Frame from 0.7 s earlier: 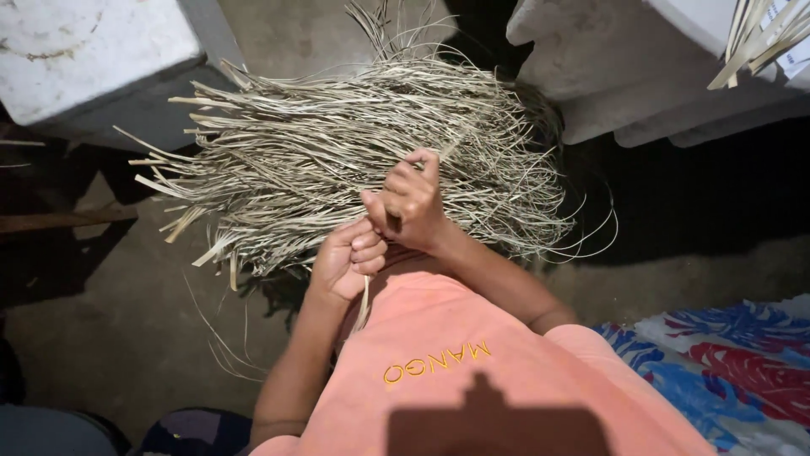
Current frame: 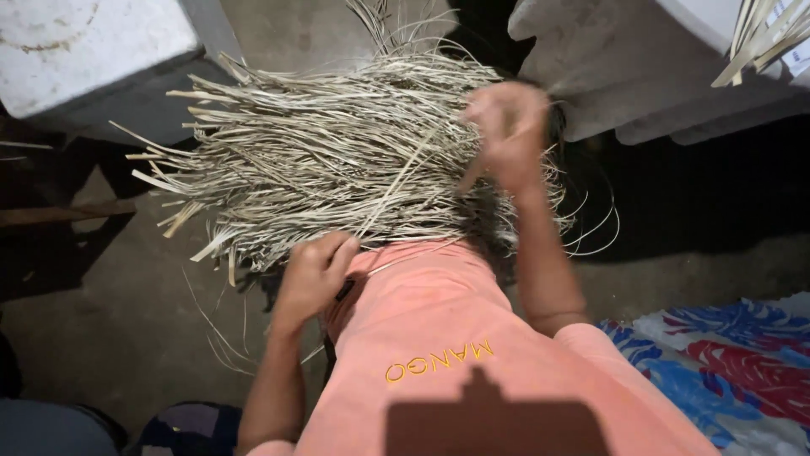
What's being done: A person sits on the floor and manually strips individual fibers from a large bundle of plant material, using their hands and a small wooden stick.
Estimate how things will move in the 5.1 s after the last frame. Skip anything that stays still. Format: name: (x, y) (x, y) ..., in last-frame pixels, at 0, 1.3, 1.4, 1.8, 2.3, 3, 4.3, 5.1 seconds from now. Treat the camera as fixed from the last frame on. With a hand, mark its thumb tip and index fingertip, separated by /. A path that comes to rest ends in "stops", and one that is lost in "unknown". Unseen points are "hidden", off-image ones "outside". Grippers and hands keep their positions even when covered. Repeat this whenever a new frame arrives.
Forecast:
small wooden stick: (486, 152) (389, 217) (394, 198) (508, 119) (377, 202) (414, 164) hidden (585, 100)
thin strands of dried plant fiber: (386, 199) (381, 235) (382, 225) (387, 212) (373, 226) hidden (387, 201) (411, 248)
left hand: (354, 247)/(360, 250) (367, 231)/(376, 238) (367, 232)/(379, 243) (326, 267)/(331, 283) (368, 240)/(364, 254) (397, 199)/(389, 173) (371, 213)/(382, 213) (371, 285)/(376, 297)
right hand: (474, 117)/(478, 108) (359, 191)/(381, 210) (368, 172)/(390, 195) (497, 85)/(505, 102) (351, 188)/(377, 204) (399, 133)/(416, 159) (417, 192)/(401, 186) (604, 54)/(609, 73)

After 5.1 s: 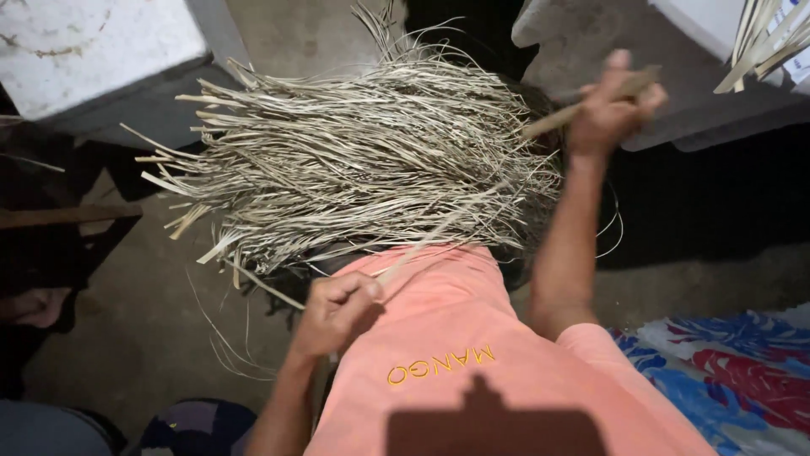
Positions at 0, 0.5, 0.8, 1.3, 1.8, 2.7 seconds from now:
small wooden stick: (590, 104) (424, 200) (466, 146) (458, 222) (618, 146) hidden
thin strands of dried plant fiber: (415, 250) (415, 228) (427, 216) (405, 242) (398, 227) (470, 181)
left hand: (375, 285)/(380, 297) (415, 231)/(412, 241) (409, 255)/(415, 263) (390, 262)/(390, 263) (288, 301)/(288, 301) (367, 269)/(361, 262)
right hand: (609, 59)/(613, 78) (394, 183)/(423, 204) (454, 100)/(468, 117) (450, 207)/(428, 193) (613, 97)/(625, 117) (435, 213)/(425, 203)

